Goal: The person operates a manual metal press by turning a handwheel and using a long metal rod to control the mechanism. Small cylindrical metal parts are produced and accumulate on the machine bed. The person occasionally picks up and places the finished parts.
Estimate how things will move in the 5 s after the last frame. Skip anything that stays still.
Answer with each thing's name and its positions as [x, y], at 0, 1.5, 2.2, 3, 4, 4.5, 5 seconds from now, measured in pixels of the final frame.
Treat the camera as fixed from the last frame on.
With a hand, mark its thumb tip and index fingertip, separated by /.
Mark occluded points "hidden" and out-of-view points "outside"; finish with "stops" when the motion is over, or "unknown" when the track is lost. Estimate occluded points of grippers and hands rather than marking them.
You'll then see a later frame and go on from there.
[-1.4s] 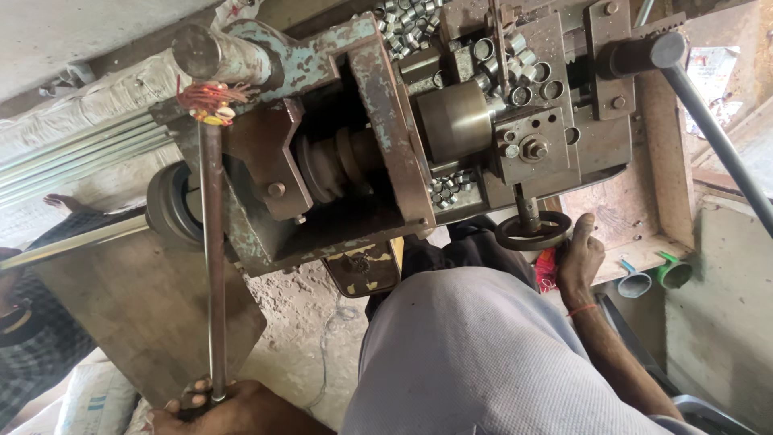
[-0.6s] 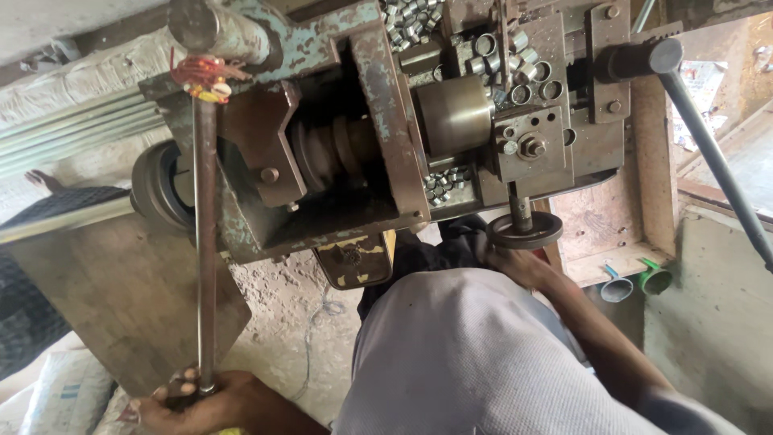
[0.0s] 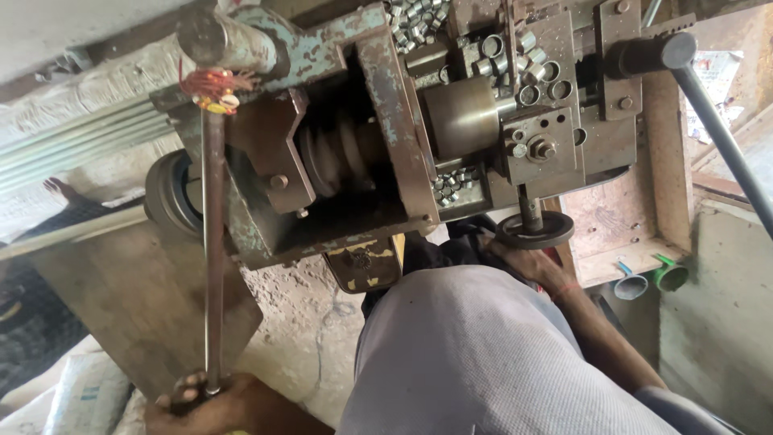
left hand: [198, 397]/[168, 412] [146, 414]/[166, 404] [202, 382]/[171, 399] [142, 416]/[161, 401] [144, 413]/[166, 405] [167, 410]/[190, 399] [144, 412]/[167, 403]
right hand: [485, 248]/[494, 257] [501, 247]/[496, 248] [524, 237]/[515, 231] [549, 233]/[525, 249] [530, 235]/[527, 232] [529, 238]/[521, 234] [550, 243]/[537, 232]

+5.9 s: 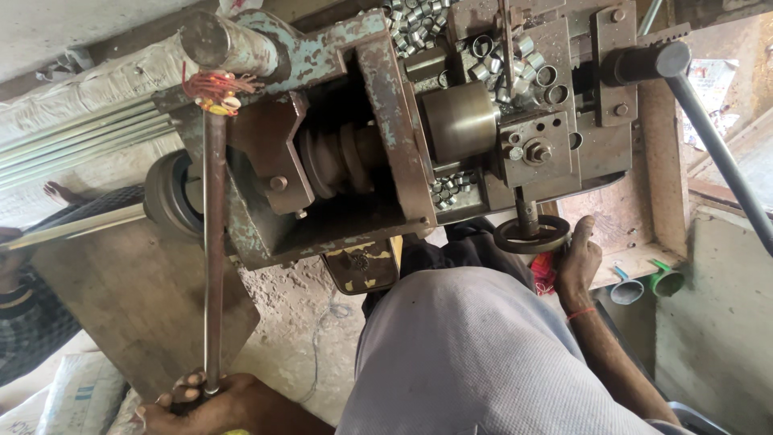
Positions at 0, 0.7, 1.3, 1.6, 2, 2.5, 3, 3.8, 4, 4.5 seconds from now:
right hand: [593, 217]/[564, 253] [528, 260]/[515, 257] [520, 256]/[511, 247] [503, 251]/[506, 245] [589, 222]/[552, 243] [541, 241]/[531, 253] [520, 260]/[506, 256] [526, 238]/[520, 233] [524, 241]/[512, 256] [587, 217]/[558, 253]

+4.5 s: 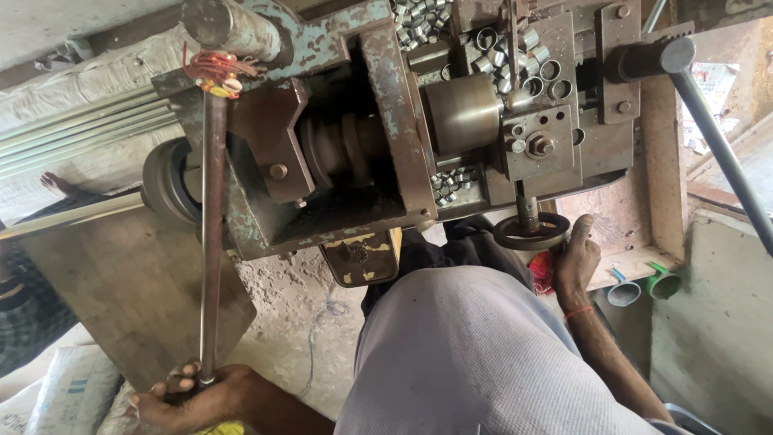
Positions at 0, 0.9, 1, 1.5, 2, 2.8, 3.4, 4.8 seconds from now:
left hand: [135, 402]/[161, 391] [166, 402]/[166, 394] [156, 399]/[178, 390] [136, 402]/[159, 395] [137, 401]/[162, 392] stops
right hand: [590, 214]/[559, 250] [513, 248]/[500, 235] [519, 236]/[501, 227] [541, 228]/[535, 222] [587, 221]/[551, 232] [535, 232]/[531, 227] [521, 241]/[509, 233] [516, 236]/[515, 238]

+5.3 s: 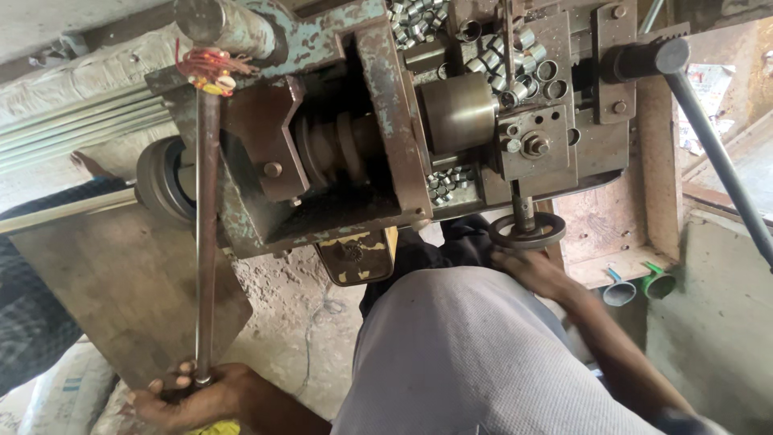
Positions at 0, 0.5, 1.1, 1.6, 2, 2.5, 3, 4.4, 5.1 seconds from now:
right hand: [504, 257]/[500, 256] [512, 252]/[502, 241] [576, 225]/[542, 238] [589, 216]/[556, 252] [518, 228]/[515, 230] [522, 236]/[508, 230] [536, 233]/[531, 224] [500, 235]/[501, 233] [512, 238]/[508, 227]

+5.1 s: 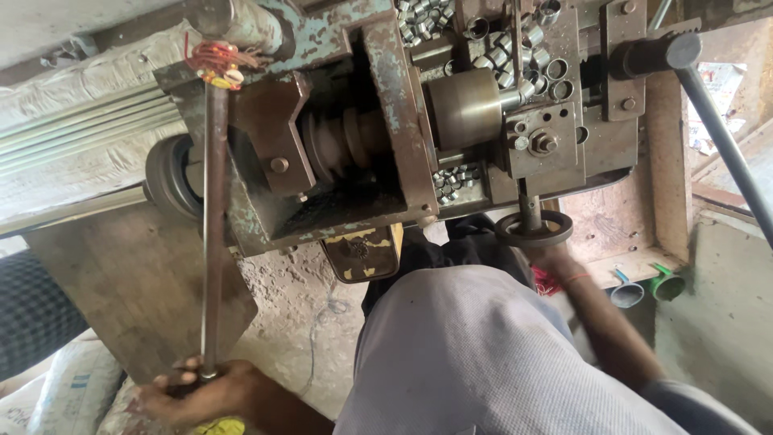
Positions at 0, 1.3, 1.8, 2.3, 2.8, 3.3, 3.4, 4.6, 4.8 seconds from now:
right hand: [516, 240]/[511, 228] [569, 227]/[545, 253] [545, 247]/[534, 255] [518, 246]/[497, 238] [506, 246]/[503, 252] [588, 214]/[553, 241] [578, 223]/[550, 255] [507, 252]/[504, 251] [542, 234]/[536, 227]

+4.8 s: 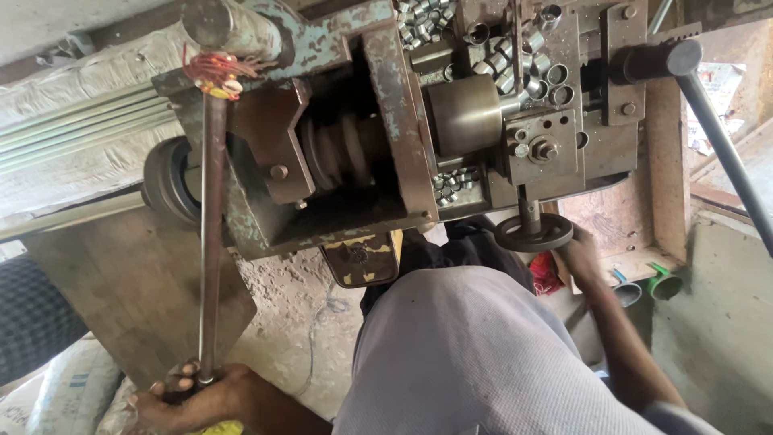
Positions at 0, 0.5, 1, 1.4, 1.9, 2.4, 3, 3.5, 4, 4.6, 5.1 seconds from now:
left hand: [139, 399]/[162, 391] [135, 400]/[161, 390] [139, 399]/[161, 390] [138, 399]/[162, 391] [144, 403]/[167, 392] [136, 398]/[163, 389] [138, 398]/[164, 389] [137, 395]/[161, 388] [194, 371]/[163, 385] [132, 398]/[158, 387] [139, 395]/[164, 383]
right hand: [543, 235]/[537, 228] [588, 224]/[550, 233] [557, 232]/[541, 253] [557, 235]/[551, 227] [524, 239]/[515, 231] [511, 244]/[507, 241] [592, 221]/[555, 246] [508, 240]/[507, 236] [524, 237]/[513, 227] [532, 234]/[526, 224] [591, 222]/[554, 240]

